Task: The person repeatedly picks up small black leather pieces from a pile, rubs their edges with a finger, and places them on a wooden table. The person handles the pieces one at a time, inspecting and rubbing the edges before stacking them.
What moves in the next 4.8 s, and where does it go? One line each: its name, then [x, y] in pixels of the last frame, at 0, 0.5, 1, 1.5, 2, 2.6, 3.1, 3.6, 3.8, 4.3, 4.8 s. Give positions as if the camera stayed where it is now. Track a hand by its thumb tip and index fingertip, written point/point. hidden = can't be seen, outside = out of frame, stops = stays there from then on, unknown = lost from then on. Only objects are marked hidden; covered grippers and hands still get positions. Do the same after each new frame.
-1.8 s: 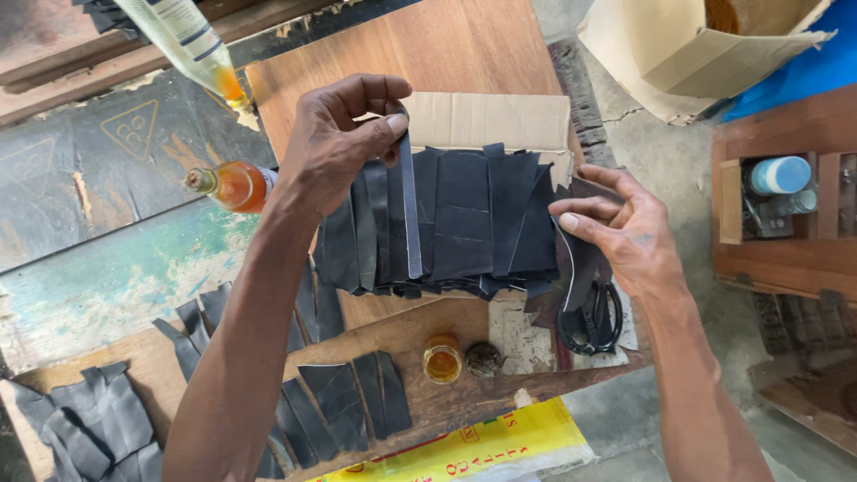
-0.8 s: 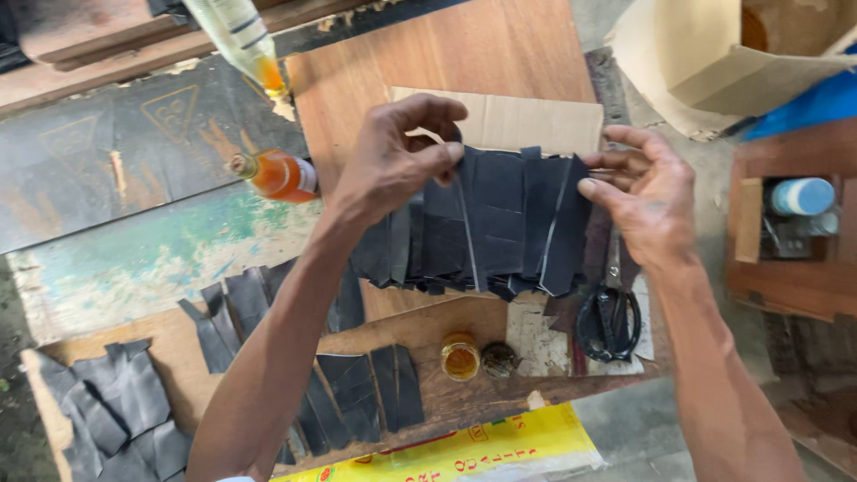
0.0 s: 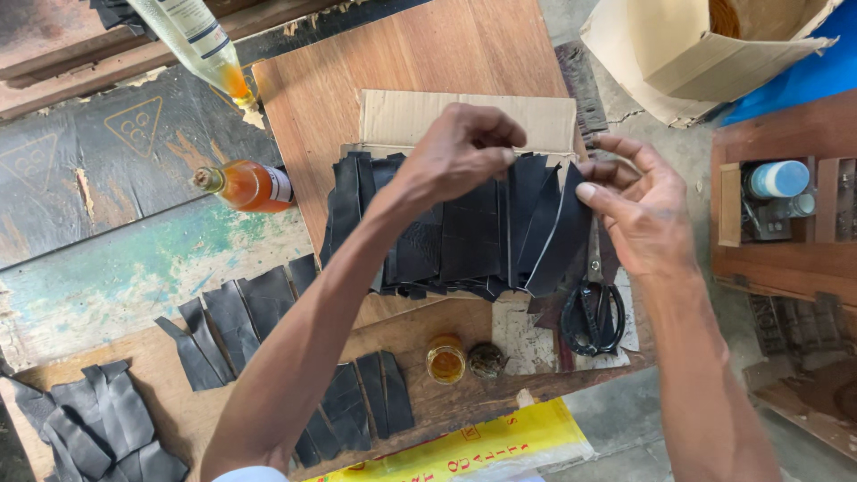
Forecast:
thin black leather strip: [510, 221] [458, 251] [496, 240] [500, 228] [500, 227] [501, 230] [497, 234] [518, 238] [554, 249] [579, 246] [608, 245]
curved black leather piece: [562, 234] [555, 251] [516, 248] [519, 246] [519, 245] [515, 247] [510, 251] [535, 243] [568, 251] [593, 248] [622, 248]
short tapered black leather strip: hidden hidden hidden hidden hidden [291, 233] [322, 210] [321, 188] [377, 161] [409, 169] [362, 156]
left hand: [513, 153]/[522, 138] [459, 169]/[468, 139] [506, 164]/[511, 137] [407, 257]/[405, 229] [424, 223]/[399, 228] [310, 258]/[307, 250] [352, 235]/[335, 214] [350, 209]/[329, 180] [398, 194]/[370, 127] [416, 203]/[408, 127] [387, 157]/[372, 123]
right hand: [581, 192]/[597, 139] [571, 198]/[579, 142] [507, 206]/[521, 148] [507, 203]/[524, 149] [506, 202]/[523, 147] [506, 210]/[519, 155] [498, 210]/[514, 158] [526, 203]/[535, 151] [561, 214]/[568, 156] [592, 213]/[605, 160] [621, 213]/[635, 160]

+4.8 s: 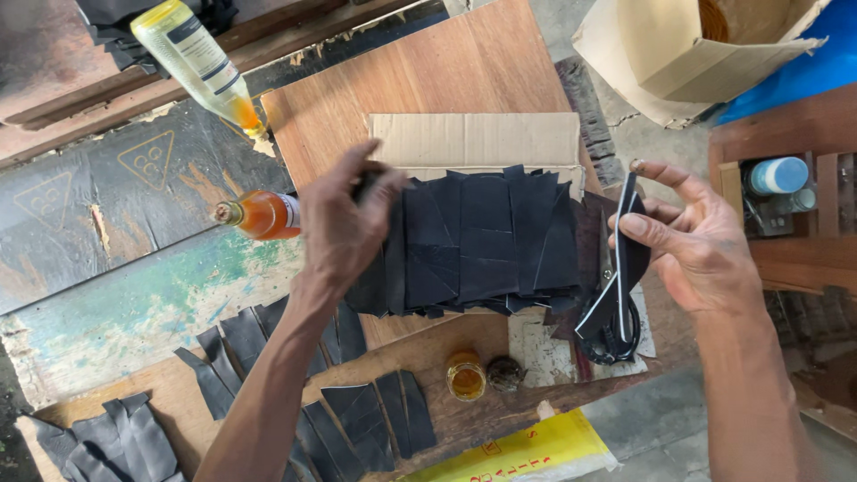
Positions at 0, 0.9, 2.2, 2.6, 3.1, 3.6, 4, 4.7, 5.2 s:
thin black leather strip: [620, 254] [607, 302] [490, 419] [437, 375] [441, 372] [451, 396] [461, 390] [453, 376] [481, 380]
curved black leather piece: [633, 257] [602, 307] [501, 413] [453, 382] [459, 369] [472, 398] [477, 375] [483, 387] [509, 391]
short tapered black leather strip: [370, 179] [300, 247] [379, 381] [428, 366] [428, 351] [438, 377] [440, 370] [430, 372] [459, 384]
left hand: [395, 179]/[378, 146] [354, 245]/[332, 219] [395, 359]/[376, 315] [459, 367]/[457, 321] [456, 358]/[433, 302] [472, 374]/[445, 308] [469, 366]/[443, 301] [471, 382]/[449, 325] [501, 393]/[482, 338]
right hand: [631, 223]/[640, 169] [604, 256]/[603, 198] [514, 359]/[510, 280] [476, 330]/[493, 265] [472, 335]/[486, 274] [480, 336]/[493, 275] [480, 342]/[493, 274] [466, 415]/[487, 312] [498, 408]/[516, 313]

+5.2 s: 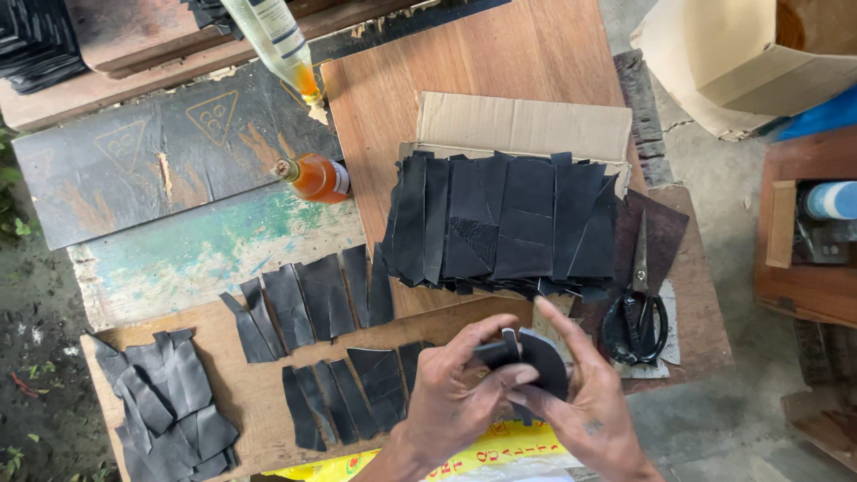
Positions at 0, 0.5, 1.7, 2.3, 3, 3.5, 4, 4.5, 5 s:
thin black leather strip: [514, 355] [581, 328] outside [531, 43] [526, 50] stops
curved black leather piece: [541, 368] [608, 327] [594, 9] [552, 54] [544, 58] stops
short tapered black leather strip: [493, 355] [553, 315] [557, 26] [519, 43] stops
pair of long black leather strips: hidden hidden hidden [419, 211] [419, 211] [419, 211] [419, 211] [417, 207] [327, 208]
left hand: [527, 375]/[514, 320] [456, 294]/[449, 264] [371, 138]/[362, 114] [344, 232]/[342, 214] [378, 198]/[366, 168] [422, 194]/[420, 135] [421, 188]/[410, 133] [419, 168]/[415, 144] [300, 166]/[297, 137]
right hand: [518, 391]/[546, 303] [570, 354]/[605, 275] [569, 33]/outside [536, 76]/[577, 11] [549, 73]/[570, 12] [480, 161]/[469, 93] [443, 186]/[417, 102] [425, 152]/[416, 88] [502, 183]/[505, 117]

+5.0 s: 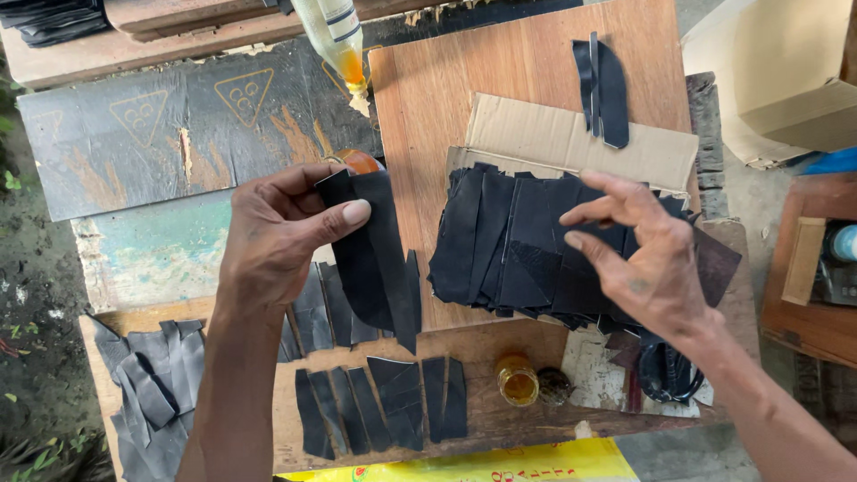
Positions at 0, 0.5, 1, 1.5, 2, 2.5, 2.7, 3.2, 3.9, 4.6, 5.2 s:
pair of long black leather strips: [375, 252] [432, 246] [470, 239] [478, 240] [483, 243] [492, 250] stops
left hand: [357, 211]/[351, 173] [425, 205]/[417, 177] [485, 200]/[482, 169] [497, 199]/[491, 170] [503, 204]/[490, 158] [502, 204]/[483, 155] [482, 198]/[475, 152] [399, 230]/[401, 225] [443, 311]/[444, 290] [425, 286]/[423, 266] [501, 211]/[497, 157]
right hand: [569, 241]/[586, 174] [545, 267]/[561, 194] [554, 264]/[574, 190] [548, 269]/[568, 194] [578, 248]/[608, 186] [657, 225]/[704, 170] [703, 220]/[762, 174] [803, 288]/outside [659, 294]/[736, 221] [675, 293]/[732, 223] [584, 236]/[620, 157]

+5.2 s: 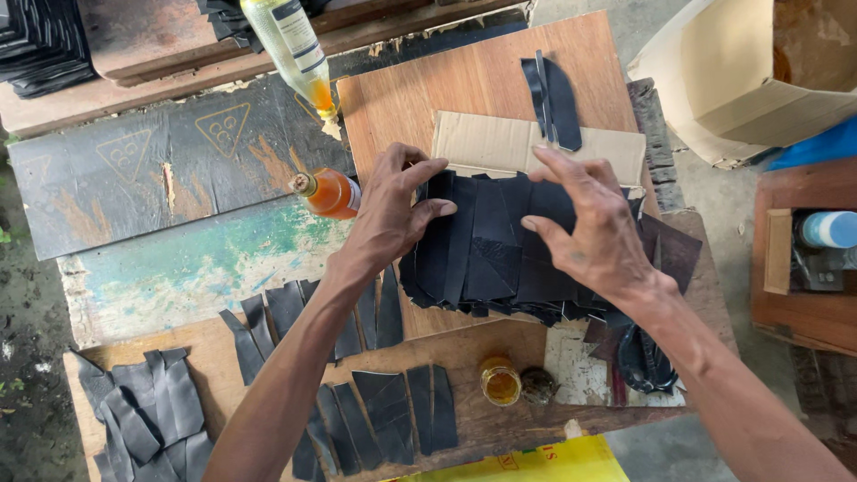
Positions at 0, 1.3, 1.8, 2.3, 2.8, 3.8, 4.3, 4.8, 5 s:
pair of long black leather strips: [446, 244] [441, 234] [407, 243] [499, 463] [597, 374] [583, 354] stops
textured black leather panel: [495, 241] [499, 236] [474, 232] [688, 392] [645, 377] [635, 371] stops
left hand: [451, 209]/[444, 162] [457, 189]/[454, 166] [417, 197]/[410, 159] [499, 388]/[480, 343] [621, 351]/[619, 323] [571, 387]/[580, 375] [412, 209]/[416, 197] [546, 210]/[545, 167] [556, 235]/[555, 161]
right hand: [525, 223]/[538, 146] [509, 192]/[515, 120] [486, 189]/[493, 110] [739, 395]/[807, 328] [670, 360]/[698, 310] [671, 353]/[693, 310] [732, 299]/[770, 248] [653, 204]/[672, 134] [634, 214]/[660, 131]

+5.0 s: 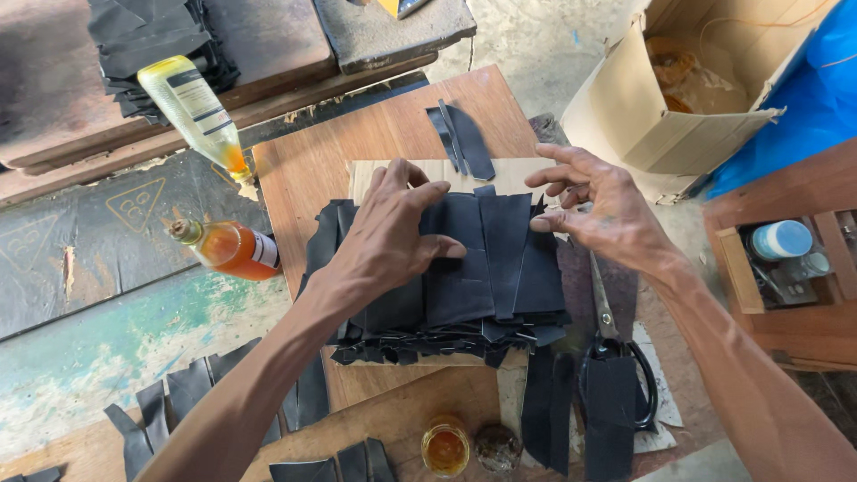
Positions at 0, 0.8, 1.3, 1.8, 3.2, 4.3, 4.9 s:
pair of triangular black leather pieces: [522, 254] [514, 252] [550, 237] [717, 287] [681, 400] [720, 471] [720, 471]
rectangular black leather piece: [458, 261] [458, 261] [458, 261] [448, 253] [646, 428] [657, 447] [657, 447]
left hand: [461, 258]/[445, 187] [451, 264]/[445, 196] [451, 264]/[448, 190] [452, 237]/[457, 170] [638, 374]/[643, 354] [527, 390]/[557, 363] [533, 390]/[546, 370]
right hand: [538, 229]/[538, 148] [524, 209]/[533, 146] [632, 175]/[645, 99] [798, 240]/[842, 186] [695, 355]/[710, 318] outside outside

